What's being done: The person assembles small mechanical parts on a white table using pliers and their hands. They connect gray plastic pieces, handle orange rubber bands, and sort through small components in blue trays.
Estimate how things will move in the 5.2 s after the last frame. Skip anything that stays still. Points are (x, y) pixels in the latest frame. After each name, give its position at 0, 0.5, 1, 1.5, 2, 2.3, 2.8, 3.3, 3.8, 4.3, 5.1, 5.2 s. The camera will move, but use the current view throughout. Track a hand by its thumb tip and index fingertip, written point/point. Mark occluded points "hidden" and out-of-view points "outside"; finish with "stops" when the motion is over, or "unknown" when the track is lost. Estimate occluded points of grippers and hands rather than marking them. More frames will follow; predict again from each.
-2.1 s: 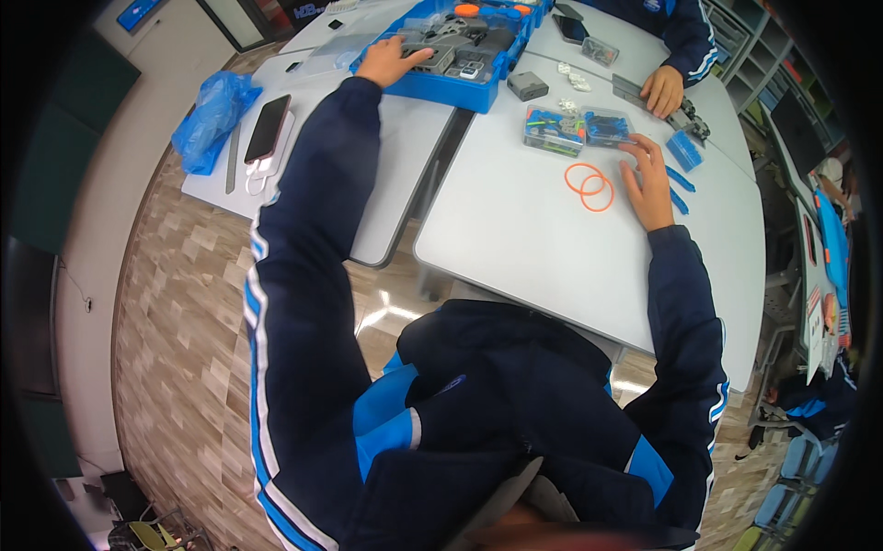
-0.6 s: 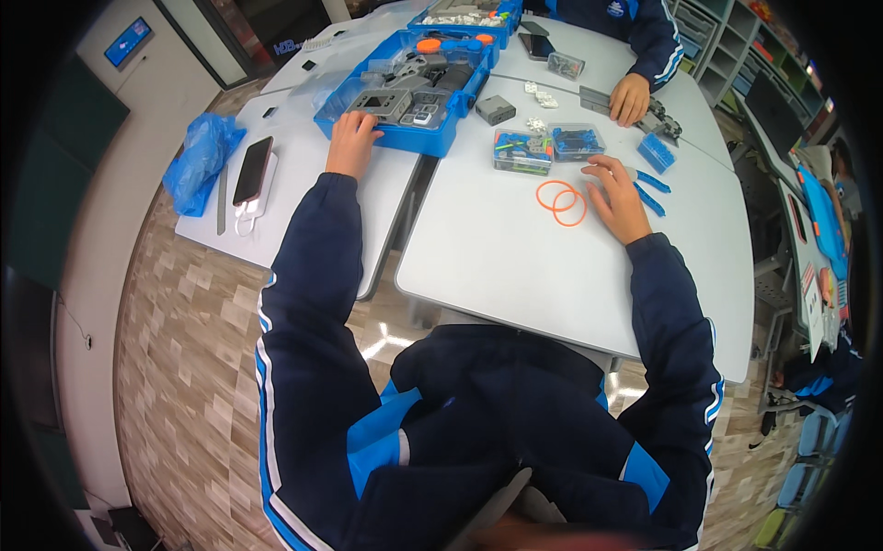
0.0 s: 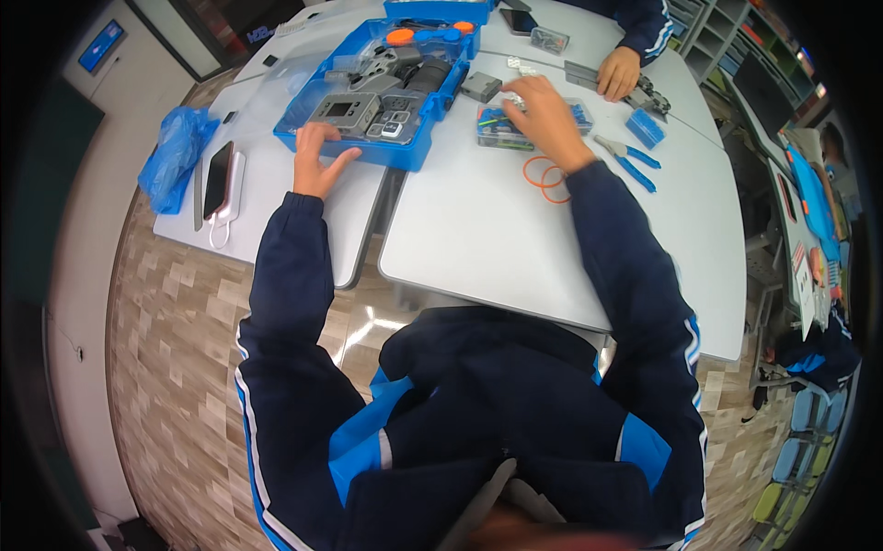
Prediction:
gray motor block: (480, 87) (488, 58) (406, 211) (304, 96) (296, 97) (304, 95) (298, 105) (307, 116) hidden hidden (295, 121) (295, 121)
left hand: (353, 149)/(337, 137) (353, 148)/(343, 131) (394, 198)/(398, 171) (298, 104)/(302, 86) (291, 93)/(288, 79) (305, 95)/(308, 82) (291, 116)/(308, 93) (290, 119)/(316, 110) (326, 62)/(329, 60) (354, 74)/(330, 64) (319, 106)/(300, 103) (319, 105)/(303, 105)
right hand: (509, 106)/(510, 95) (477, 61)/(500, 60) (457, 208)/(438, 217) (457, 219)/(440, 229) (455, 220)/(439, 229) (455, 222)/(439, 230) (452, 225)/(438, 232) (453, 227)/(437, 234) (451, 228)/(437, 234) (449, 232)/(436, 237) stops

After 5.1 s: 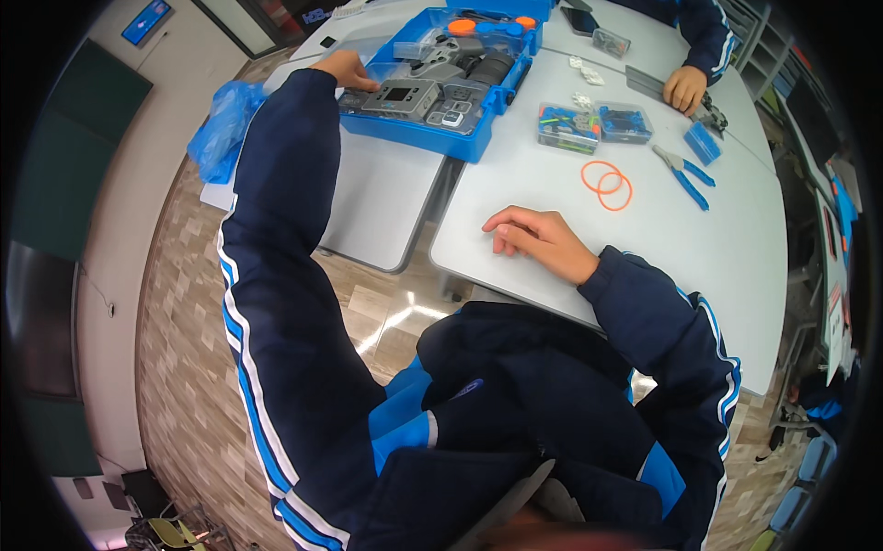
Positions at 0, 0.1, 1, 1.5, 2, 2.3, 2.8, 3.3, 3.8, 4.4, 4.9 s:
gray motor block: hidden hidden (718, 119) (693, 97) (702, 88) (704, 80) (539, 232) (482, 138) (422, 88) (402, 90) (355, 50)
left hand: (377, 85)/(357, 81) (378, 84)/(361, 83) (356, 80)/(367, 87) (356, 80)/(367, 86) (357, 80)/(368, 87) (366, 73)/(376, 65) (549, 225)/(553, 198) (469, 140)/(474, 123) (412, 90)/(417, 80) (405, 90)/(400, 73) (364, 50)/(346, 39)
right hand: (502, 232)/(490, 233) (501, 228)/(490, 231) (711, 122)/(721, 109) (692, 110)/(700, 100) (700, 94)/(712, 90) (712, 93)/(693, 81) (550, 233)/(533, 209) (560, 212)/(532, 215) (563, 209)/(537, 222) (559, 212)/(535, 224) (553, 217)/(531, 229)

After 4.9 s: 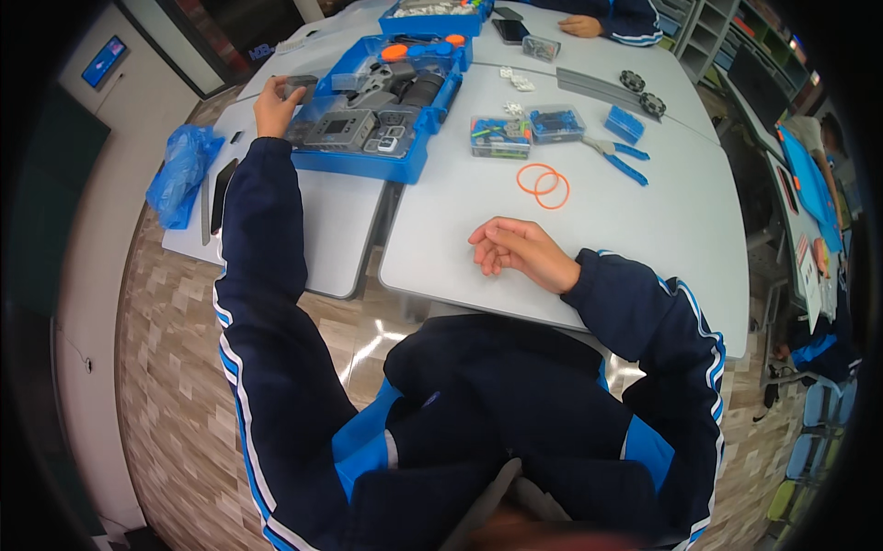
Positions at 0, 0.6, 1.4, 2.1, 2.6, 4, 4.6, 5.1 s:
gray motor block: (297, 90) (313, 103) (287, 102) (284, 105) (304, 96) (306, 111) (311, 106) (316, 103)
long gray plastic beam: (206, 211) (206, 211) (206, 211) (206, 211) (206, 211) (198, 162) (356, 31) hidden
left hand: (305, 89)/(289, 79) (317, 109)/(320, 89) (301, 107)/(291, 87) (290, 107)/(273, 97) (320, 97)/(317, 80) (199, 180)/(199, 192) (359, 43)/(331, 53) (317, 110)/(327, 92)

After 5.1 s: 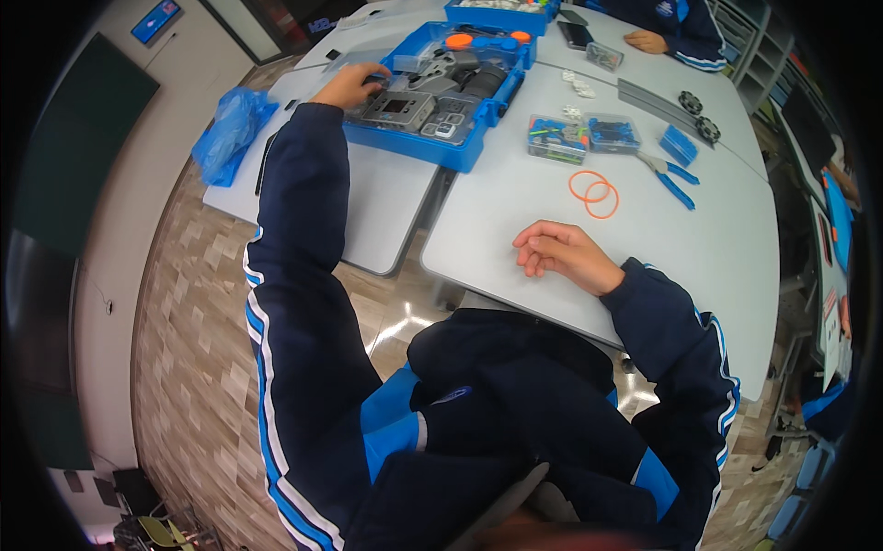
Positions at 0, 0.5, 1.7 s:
left hand: (376, 87)/(388, 71) (362, 86)/(364, 69) (387, 88)/(387, 83)

